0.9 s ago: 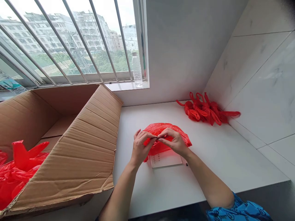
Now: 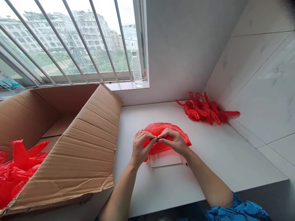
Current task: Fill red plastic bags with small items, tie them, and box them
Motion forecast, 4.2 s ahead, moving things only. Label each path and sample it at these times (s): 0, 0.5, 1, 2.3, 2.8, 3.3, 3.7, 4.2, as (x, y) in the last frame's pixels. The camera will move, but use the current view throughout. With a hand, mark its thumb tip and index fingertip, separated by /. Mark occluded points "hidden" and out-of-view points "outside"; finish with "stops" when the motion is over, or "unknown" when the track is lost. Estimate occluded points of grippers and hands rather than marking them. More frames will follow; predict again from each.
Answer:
left hand: (156, 139)/(156, 141) (151, 135)/(153, 133) (152, 136)/(150, 129) (152, 152)/(150, 136) (151, 148)/(150, 136) (153, 147)/(152, 136) (151, 143)/(152, 136) (146, 144)/(152, 132)

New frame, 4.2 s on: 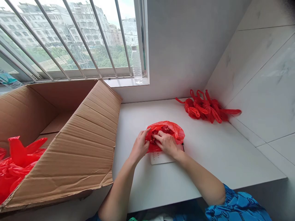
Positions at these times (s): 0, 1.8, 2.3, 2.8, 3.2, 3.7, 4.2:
left hand: (145, 142)/(152, 129) (150, 139)/(151, 131) (151, 134)/(151, 129) (151, 133)/(151, 136) (149, 132)/(150, 134) stops

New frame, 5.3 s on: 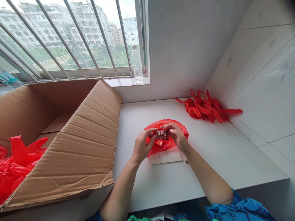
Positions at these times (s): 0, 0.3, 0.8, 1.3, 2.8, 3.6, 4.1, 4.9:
left hand: (156, 136)/(157, 131) (154, 135)/(155, 128) (152, 134)/(155, 129) (155, 135)/(156, 138) (155, 135)/(158, 134) stops
right hand: (170, 130)/(166, 130) (162, 132)/(160, 131) (162, 135)/(160, 134) (161, 136)/(160, 136) (167, 129)/(165, 130) (171, 130)/(166, 129) (170, 132)/(167, 128) (169, 132)/(165, 132)

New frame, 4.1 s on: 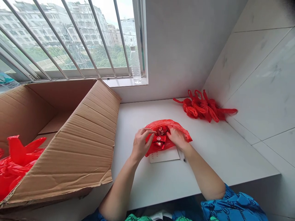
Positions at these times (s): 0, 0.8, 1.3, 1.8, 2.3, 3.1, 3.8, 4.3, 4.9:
red plastic bag: (165, 134) (164, 133) (164, 132) (163, 134) (164, 135) (170, 136) (168, 145) (163, 139) (160, 137)
left hand: (153, 135)/(156, 134) (152, 134)/(156, 133) (152, 134)/(155, 134) (147, 132)/(148, 127) (149, 155)/(143, 152) (136, 103)/(127, 90) (166, 121)/(165, 115) (163, 119)/(160, 111) (155, 113)/(160, 115)
right hand: (167, 131)/(165, 128) (166, 131)/(162, 132) (160, 145)/(162, 144) (163, 137)/(162, 138) (185, 139)/(193, 132) (209, 94)/(201, 97) (166, 115)/(158, 115) (166, 120)/(163, 114) (166, 121)/(164, 119)

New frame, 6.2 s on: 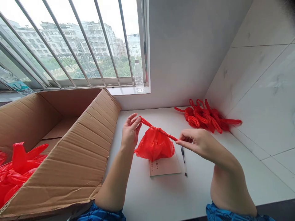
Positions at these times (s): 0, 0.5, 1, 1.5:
red plastic bag: (155, 144) (153, 143) (155, 146) (160, 150)
left hand: (140, 118)/(136, 115) (136, 118)/(131, 116) (144, 127)/(142, 122) (157, 142)/(158, 139)
right hand: (178, 142)/(186, 148) (181, 144)/(188, 150) (173, 142)/(175, 146) (172, 149)/(168, 132)

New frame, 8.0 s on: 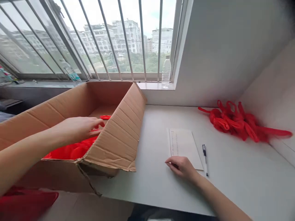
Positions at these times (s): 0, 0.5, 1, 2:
red plastic bag: (220, 121) (228, 116) (206, 119) (196, 143)
right hand: (170, 163)/(167, 165) (210, 125)/(212, 121) (215, 116)/(211, 114) (201, 140)/(199, 143)

